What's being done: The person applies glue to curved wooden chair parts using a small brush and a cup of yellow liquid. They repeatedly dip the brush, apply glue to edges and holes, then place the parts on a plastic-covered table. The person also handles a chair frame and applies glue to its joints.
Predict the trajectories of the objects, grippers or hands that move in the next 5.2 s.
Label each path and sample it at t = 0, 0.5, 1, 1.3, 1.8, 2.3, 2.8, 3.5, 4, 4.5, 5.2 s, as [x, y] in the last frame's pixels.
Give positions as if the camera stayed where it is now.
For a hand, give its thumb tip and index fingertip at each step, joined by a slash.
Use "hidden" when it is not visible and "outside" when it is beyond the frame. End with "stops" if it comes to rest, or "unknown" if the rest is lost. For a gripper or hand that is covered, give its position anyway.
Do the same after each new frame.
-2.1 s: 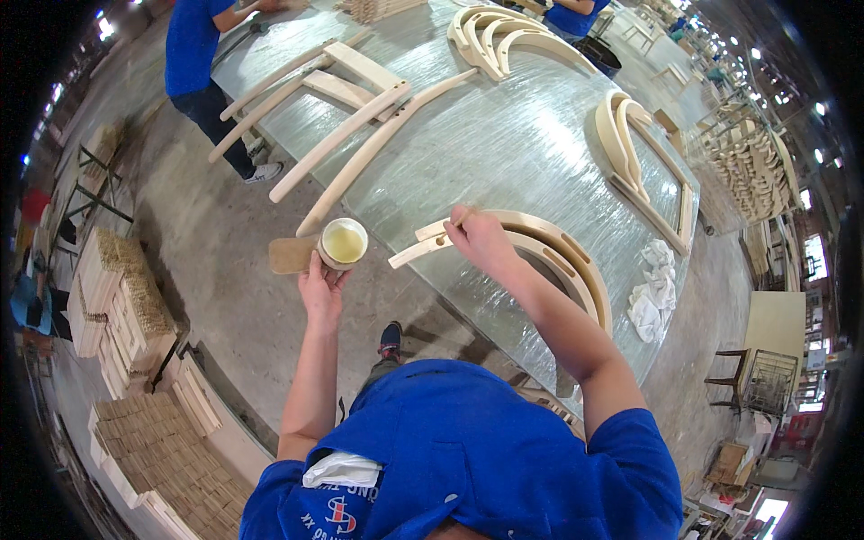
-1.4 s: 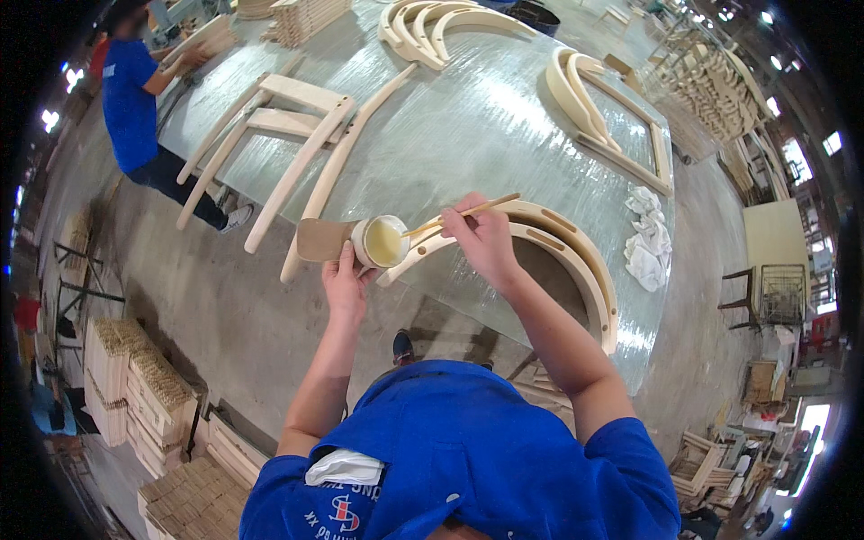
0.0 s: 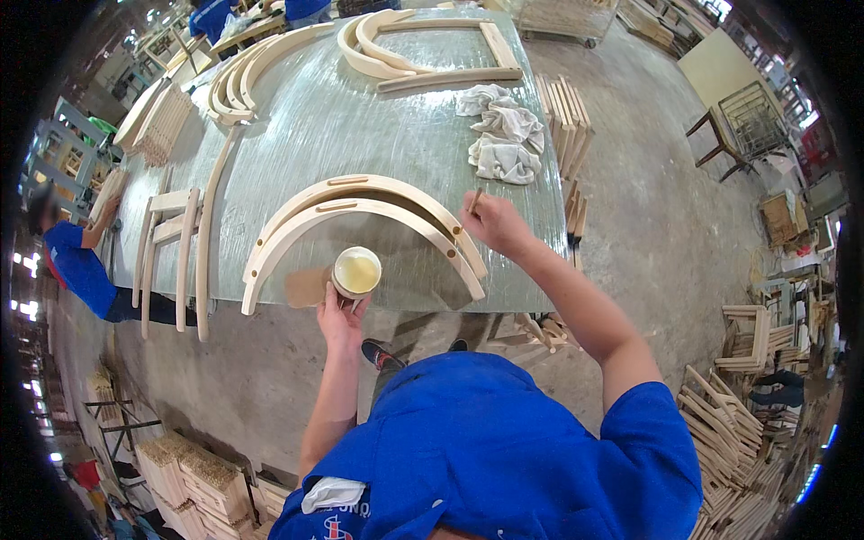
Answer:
glue cup with flat brown handle: [355, 273] [370, 273] [386, 266] [396, 258] [385, 253] [392, 252] [409, 248] [380, 280] [399, 286] [422, 277] [413, 285]
thin wooden glue brush: [473, 207] [461, 200] [453, 202] [460, 199] [459, 222] [459, 229] [475, 228] [460, 235] [467, 232] [508, 247] [468, 253]
left hand: [330, 284]/[334, 279] [342, 282]/[346, 275] [358, 273]/[363, 265] [362, 265]/[369, 256] [353, 261]/[354, 251] [358, 259]/[365, 251] [377, 254]/[383, 247] [353, 289]/[361, 282] [372, 292]/[377, 286] [395, 276]/[398, 269] [382, 278]/[390, 275]
right hand: [463, 214]/[469, 208] [456, 208]/[462, 209] [445, 205]/[454, 209] [451, 197]/[452, 206] [455, 222]/[459, 220] [462, 221]/[464, 224] [483, 217]/[484, 224] [452, 241]/[460, 237] [460, 238]/[469, 233] [515, 237]/[513, 247] [462, 259]/[465, 258]

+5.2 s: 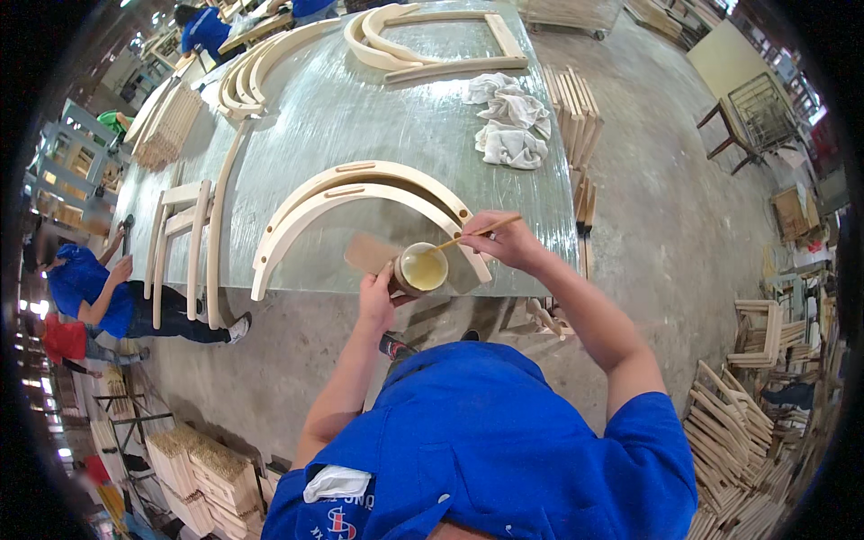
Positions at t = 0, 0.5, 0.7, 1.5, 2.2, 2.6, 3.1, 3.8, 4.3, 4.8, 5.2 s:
glue cup with flat brown handle: [420, 269] [397, 286] [363, 308] [295, 337] [306, 329] [307, 362] [302, 369] [335, 284] [301, 287] [297, 213] [312, 165]
thin wooden glue brush: [473, 234] [545, 129] [546, 106] [516, 153] [481, 206] [471, 213] [469, 214] hidden hidden [435, 37] [355, 137]
white wiping rag: [518, 112] [518, 112] [518, 112] [529, 92] [477, 215] [473, 209] [475, 207] [478, 206] [488, 96] [454, 77] [454, 77]
left hand: [389, 262]/[397, 260] [377, 279]/[388, 272] [341, 305]/[355, 296] [283, 343]/[293, 325] [288, 335]/[303, 322] [289, 365]/[304, 354] [283, 370]/[297, 359] [314, 285]/[332, 275] [283, 289]/[298, 275] [269, 215]/[279, 210] [284, 162]/[293, 158]
right hand: [466, 240]/[470, 239] [530, 134]/[528, 138] [548, 112]/[545, 109] [542, 64]/[541, 71] [464, 230]/[463, 215] [464, 238]/[467, 215] [465, 235]/[469, 215] [466, 236]/[465, 215] [507, 66]/[516, 60] [420, 51]/[424, 54] [343, 135]/[350, 140]

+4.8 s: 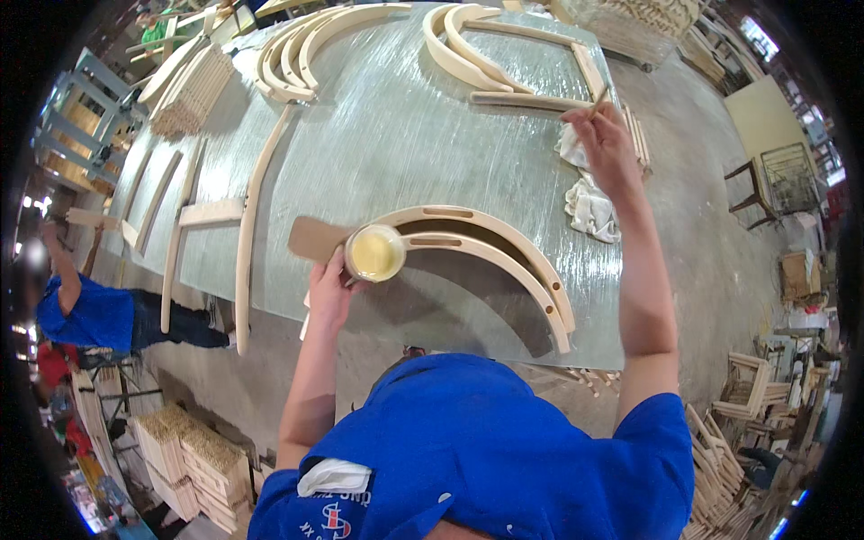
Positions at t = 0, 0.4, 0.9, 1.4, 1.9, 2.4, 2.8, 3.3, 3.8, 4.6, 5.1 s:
glue cup with flat brown handle: [373, 252] [403, 202] [412, 191] [423, 194] [383, 185] [374, 181] [377, 177] [405, 190] [409, 195] [382, 188] [374, 184]
thin wooden glue brush: [597, 105] [482, 199] [479, 213] [498, 221] [515, 232] [463, 231] [449, 230] [483, 207] [482, 222] [490, 223] [489, 228]
left hand: [338, 251]/[347, 242] [367, 190]/[376, 185] [378, 182]/[389, 180] [395, 183]/[405, 183] [353, 182]/[361, 180] [346, 180]/[355, 179] [346, 174]/[356, 172] [371, 179]/[381, 175] [376, 187]/[386, 183] [351, 183]/[357, 177] [343, 182]/[347, 175]
right hand: [578, 117]/[573, 115] [468, 192]/[471, 198] [494, 208]/[492, 210] [514, 220]/[512, 227] [511, 224]/[509, 230] [450, 224]/[454, 226] [440, 224]/[448, 231] [470, 201]/[477, 208] [495, 223]/[496, 221] [492, 218]/[492, 224] [475, 222]/[480, 224]

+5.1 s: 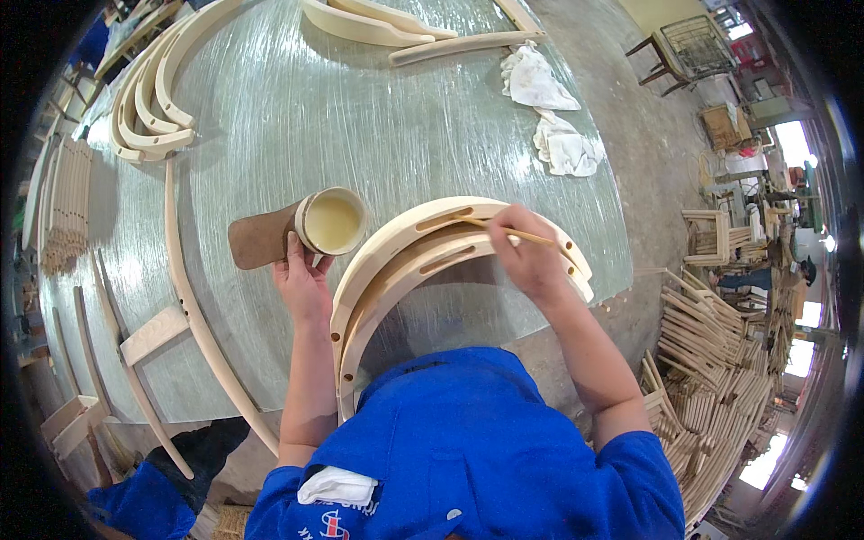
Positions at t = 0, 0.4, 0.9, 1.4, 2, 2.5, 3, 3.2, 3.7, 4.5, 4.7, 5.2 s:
glue cup with flat brown handle: [329, 221] [332, 217] [327, 220] [395, 238] [408, 255] [419, 250] [350, 257] [341, 256] [337, 256] [336, 264] [336, 261] [345, 250]
thin wooden glue brush: [510, 231] [520, 231] [514, 236] [515, 238] [507, 255] [500, 251] [505, 253] [517, 250] [495, 280] [513, 266] [486, 281] [521, 271]
left hand: [291, 238]/[289, 225] [292, 231]/[293, 217] [289, 236]/[290, 222] [347, 249]/[347, 230] [363, 261]/[370, 245] [375, 253]/[382, 241] [309, 270]/[310, 256] [302, 271]/[303, 257] [298, 271]/[297, 256] [295, 283]/[292, 267] [294, 278]/[292, 262] [303, 265]/[300, 249]
right hand: [491, 228]/[497, 229] [506, 232]/[510, 230] [505, 230]/[512, 233] [507, 236]/[505, 238] [524, 245]/[520, 246] [515, 244]/[508, 246] [517, 246]/[515, 252] [527, 242]/[528, 250] [472, 275]/[480, 277] [492, 267]/[504, 273] [467, 283]/[475, 285] [508, 272]/[519, 272]

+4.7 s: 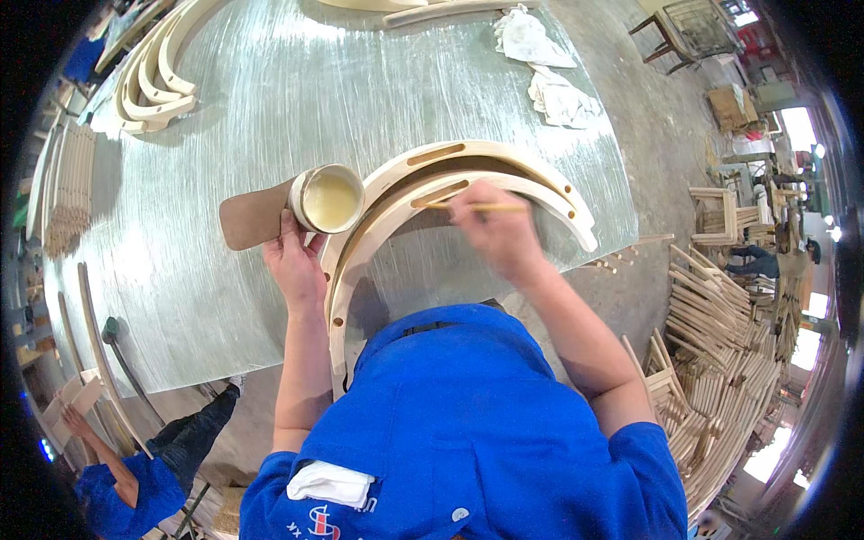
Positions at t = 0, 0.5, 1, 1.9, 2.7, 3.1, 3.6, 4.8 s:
glue cup with flat brown handle: [327, 200] [335, 188] [321, 206] [298, 226] [367, 386] [397, 398] [395, 381] [377, 333]
thin wooden glue brush: [477, 207] [514, 197] [492, 207] [529, 189] [443, 136] [422, 129] [448, 133] [546, 80]
left hand: [284, 216]/[283, 202] [293, 203]/[291, 188] [282, 219]/[282, 205] [264, 253]/[258, 238] [368, 421]/[355, 414] [402, 431]/[390, 424] [397, 415]/[384, 407] [374, 369]/[355, 365]
right hand: [457, 208]/[466, 212] [500, 199]/[512, 198] [475, 208]/[485, 207] [528, 197]/[529, 195] [431, 148]/[407, 186] [414, 148]/[402, 200] [440, 150]/[415, 200] [559, 97]/[562, 88]

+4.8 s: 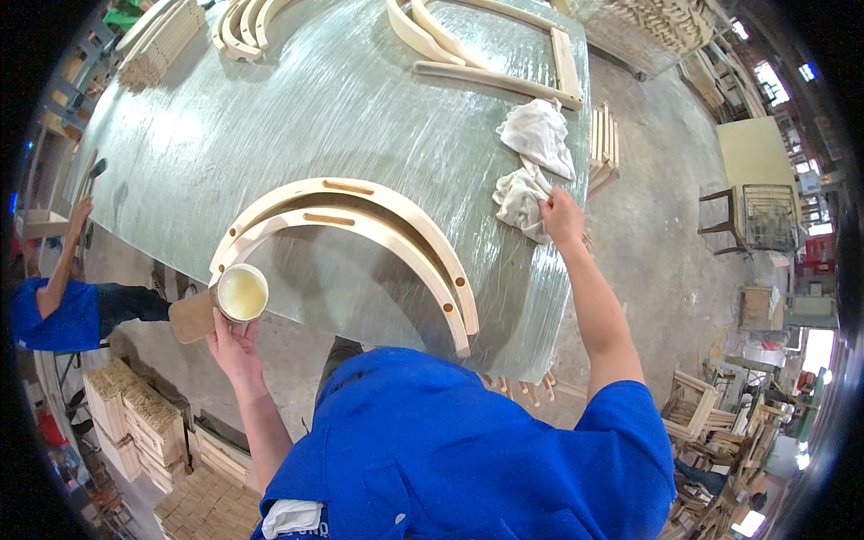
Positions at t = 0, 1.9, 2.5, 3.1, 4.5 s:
glue cup with flat brown handle: [240, 293] [235, 323] [252, 283] [443, 199] [522, 249]
thin wooden glue brush: [537, 181] [384, 207] [583, 45] [589, 144] [502, 308]
white wiping rag: [537, 135] [407, 185] [516, 116] [524, 123] [524, 123]
left hand: [216, 311]/[214, 302] [220, 333]/[223, 320] [226, 296]/[228, 286] [391, 188]/[397, 183] [241, 275]/[232, 228]
right hand: [541, 203]/[551, 197] [361, 214]/[360, 209] [583, 49]/[589, 48] [569, 133]/[573, 131] [463, 324]/[478, 282]

